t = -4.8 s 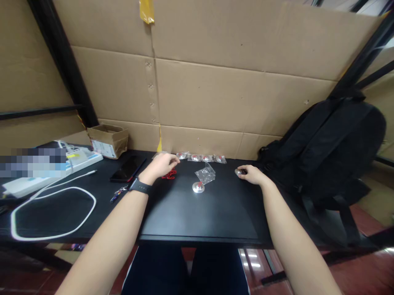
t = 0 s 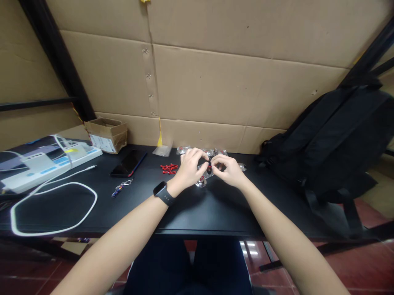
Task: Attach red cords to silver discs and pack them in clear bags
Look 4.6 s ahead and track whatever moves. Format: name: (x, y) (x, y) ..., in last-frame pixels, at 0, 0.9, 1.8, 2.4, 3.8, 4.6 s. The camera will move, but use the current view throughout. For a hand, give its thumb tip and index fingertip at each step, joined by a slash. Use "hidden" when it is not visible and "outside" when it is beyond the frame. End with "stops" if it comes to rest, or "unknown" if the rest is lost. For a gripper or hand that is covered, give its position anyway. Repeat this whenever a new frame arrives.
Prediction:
silver disc with red cord: (201, 183) (201, 183) (201, 187) (206, 173) (211, 159) (210, 162)
silver disc: (209, 167) (208, 167) (195, 179) (195, 173) (204, 158) (206, 162)
left hand: (207, 163)/(208, 161) (209, 171)/(208, 172) (194, 175)/(194, 176) (193, 171)/(193, 172) (206, 156)/(208, 159) (208, 160)/(209, 162)
right hand: (213, 168)/(212, 170) (212, 169)/(211, 170) (204, 184)/(202, 186) (210, 170)/(208, 172) (214, 156)/(213, 158) (211, 162)/(206, 154)

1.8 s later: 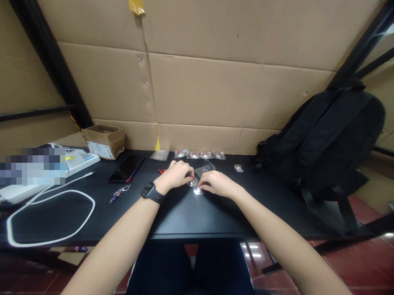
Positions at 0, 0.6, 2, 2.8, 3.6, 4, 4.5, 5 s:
silver disc with red cord: (198, 190) (203, 176) (207, 162) (206, 165) (221, 158) (221, 167) (217, 173) (213, 174)
silver disc: (193, 182) (193, 177) (201, 161) (203, 165) (220, 158) (220, 167) (216, 173) (212, 174)
left hand: (192, 179)/(192, 180) (191, 174)/(191, 175) (203, 160)/(205, 162) (205, 163)/(206, 165) (210, 183)/(214, 172) (209, 185)/(213, 179) stops
right hand: (202, 187)/(200, 189) (207, 173)/(205, 175) (211, 160)/(210, 161) (208, 165)/(203, 158) (220, 162)/(219, 152) (219, 173)/(215, 163) (217, 178)/(216, 172) (216, 179)/(213, 174)

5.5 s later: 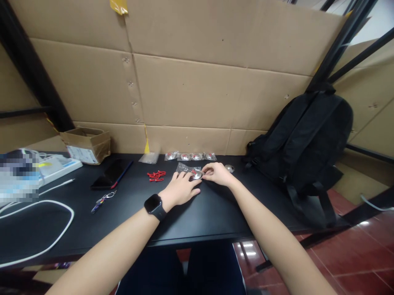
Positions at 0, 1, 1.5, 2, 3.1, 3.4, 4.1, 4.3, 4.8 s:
clear plastic bag: (188, 170) (189, 170) (190, 171) (192, 173) (194, 176) (193, 172) (191, 174) (192, 175) (191, 170)
left hand: (201, 189)/(202, 181) (196, 193)/(199, 183) (191, 193)/(200, 188) (186, 195)/(197, 189) (189, 179)/(188, 178) (188, 177)/(185, 179) (187, 174)/(190, 171) (183, 176)/(189, 176) (187, 171)/(187, 174)
right hand: (203, 178)/(202, 174) (200, 178)/(199, 167) (199, 180)/(198, 168) (199, 178)/(197, 169) (198, 178)/(198, 176) (201, 173)/(201, 176) (198, 173)/(194, 167) (203, 176)/(190, 173) (196, 172)/(191, 172)

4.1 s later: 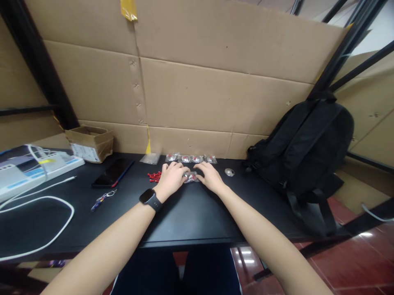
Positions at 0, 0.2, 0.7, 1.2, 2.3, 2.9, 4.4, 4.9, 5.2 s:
silver disc with red cord: (191, 176) (192, 177) (191, 173) (191, 174) (225, 158) (220, 159) stops
silver disc: (190, 176) (191, 177) (191, 173) (191, 173) (226, 158) (222, 160) hidden hidden hidden
clear plastic bag: (191, 176) (192, 177) (191, 173) (191, 174) (224, 158) stops
silver disc: (230, 172) (230, 172) (230, 172) (230, 172) (230, 172) (230, 172) (229, 171) (222, 166) (196, 167)
short red cord: hidden hidden hidden hidden hidden hidden hidden (172, 160) (192, 167)
left hand: (187, 176)/(190, 173) (183, 178)/(189, 179) (187, 173)/(187, 176) (188, 168)/(188, 173) (188, 175)/(190, 168) (180, 170)/(180, 173) (159, 172)/(160, 173) (171, 158)/(172, 161) (190, 167)/(192, 168)
right hand: (198, 176)/(194, 169) (203, 179)/(190, 175) (196, 174)/(192, 174) (194, 175)/(193, 172) (224, 161)/(226, 158) (226, 160)/(229, 158) (231, 176)/(227, 169) (222, 174)/(219, 164) (200, 176)/(198, 161)

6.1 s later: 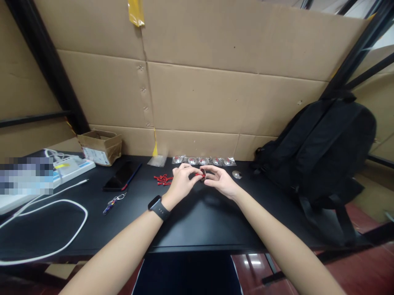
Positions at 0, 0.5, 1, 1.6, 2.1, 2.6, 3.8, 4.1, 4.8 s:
silver disc: (203, 174) (202, 174) (202, 174) (200, 177) (203, 181) (202, 183) (200, 189) stops
short red cord: (203, 175) (202, 177) (202, 176) (202, 176) (202, 181) (201, 183) stops
short red cord: hidden hidden hidden hidden hidden hidden hidden (171, 180) (190, 173)
right hand: (206, 184)/(202, 168) (206, 184)/(205, 170) (204, 181)/(205, 172) (204, 178)/(204, 180) (204, 179)/(203, 180) (203, 180)/(201, 180) (233, 177)/(233, 168) (236, 178)/(235, 171) (237, 177)/(236, 169)

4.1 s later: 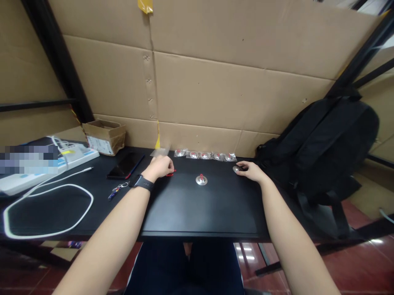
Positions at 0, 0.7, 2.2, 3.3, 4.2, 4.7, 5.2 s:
silver disc: (238, 169) (238, 167) (203, 166) stops
short red cord: (173, 171) (193, 164) (200, 167) (204, 170) stops
left hand: (172, 170)/(172, 172) (194, 165)/(194, 164) (202, 167)/(203, 167) (203, 169)/(203, 173) stops
right hand: (237, 173)/(236, 165) (238, 171)/(237, 164) (205, 174)/(204, 164) (207, 171)/(205, 171) (206, 171)/(205, 168) (207, 173)/(205, 166) (206, 171)/(205, 164)

